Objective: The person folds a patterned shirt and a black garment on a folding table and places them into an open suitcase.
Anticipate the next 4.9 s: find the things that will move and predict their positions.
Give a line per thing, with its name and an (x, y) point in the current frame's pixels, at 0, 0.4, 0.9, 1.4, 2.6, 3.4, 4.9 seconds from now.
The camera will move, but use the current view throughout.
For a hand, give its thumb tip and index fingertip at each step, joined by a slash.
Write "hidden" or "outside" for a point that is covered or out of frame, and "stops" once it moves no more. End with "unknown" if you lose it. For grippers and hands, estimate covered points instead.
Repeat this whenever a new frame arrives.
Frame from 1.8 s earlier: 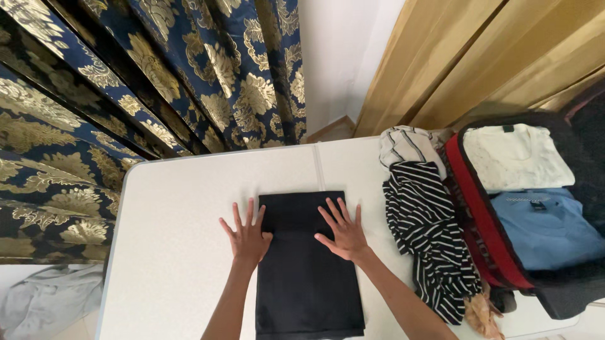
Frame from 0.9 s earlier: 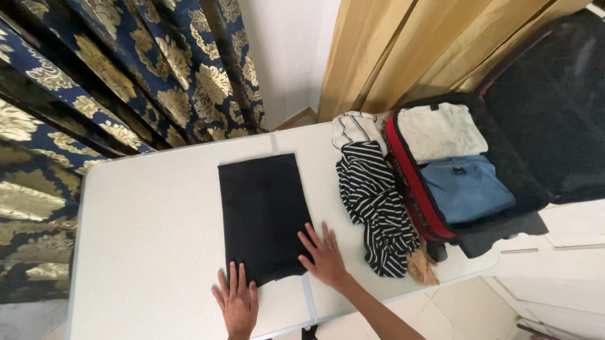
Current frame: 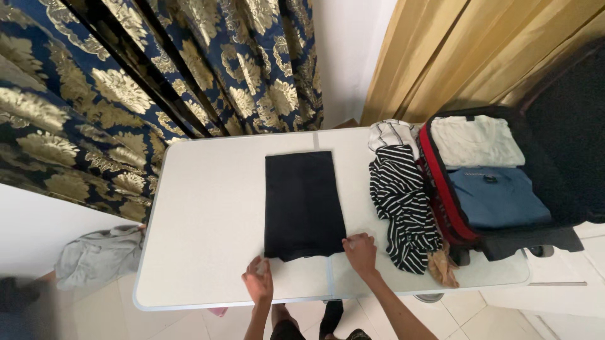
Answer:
black T-shirt: (303, 204) (295, 204) (296, 205) (294, 207) (296, 235) stops
left hand: (267, 262)/(258, 260) (271, 240)/(264, 245) (273, 247)/(260, 245) (265, 250)/(268, 240) (258, 246)/(260, 247) (270, 240)/(254, 227) (303, 253)/(278, 227)
right hand: (344, 241)/(348, 240) (332, 234)/(338, 236) (335, 237)/(329, 230) (347, 246)/(328, 229) (343, 225)/(340, 221) (337, 224)/(335, 215) (311, 241)/(325, 217)

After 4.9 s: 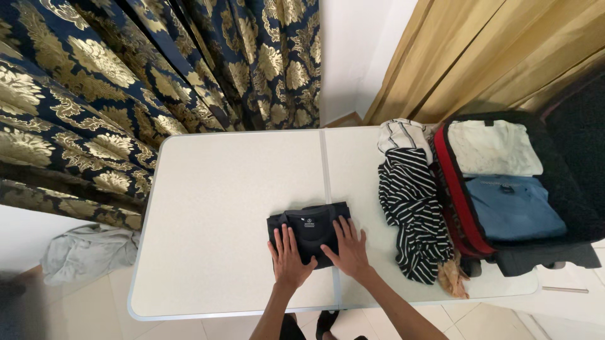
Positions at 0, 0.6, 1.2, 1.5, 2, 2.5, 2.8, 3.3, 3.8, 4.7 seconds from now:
black T-shirt: (311, 237) (311, 237) (311, 237) (311, 237) (311, 237) (311, 237) (311, 237) (311, 237) (312, 245) (345, 272)
left hand: (314, 260)/(288, 231) (313, 251)/(284, 226) (308, 243)/(280, 221) (312, 249)/(287, 232) (310, 250)/(288, 233) (304, 249)/(279, 226) (306, 248)/(278, 227) (290, 271)/(271, 257) (278, 267)/(268, 261) (320, 257)/(322, 268)
right hand: (323, 247)/(338, 222) (324, 240)/(340, 215) (324, 237)/(338, 211) (317, 247)/(336, 221) (322, 246)/(338, 222) (326, 239)/(342, 211) (326, 238)/(341, 210) (337, 252)/(347, 230) (350, 256)/(353, 242) (385, 262)/(384, 265)

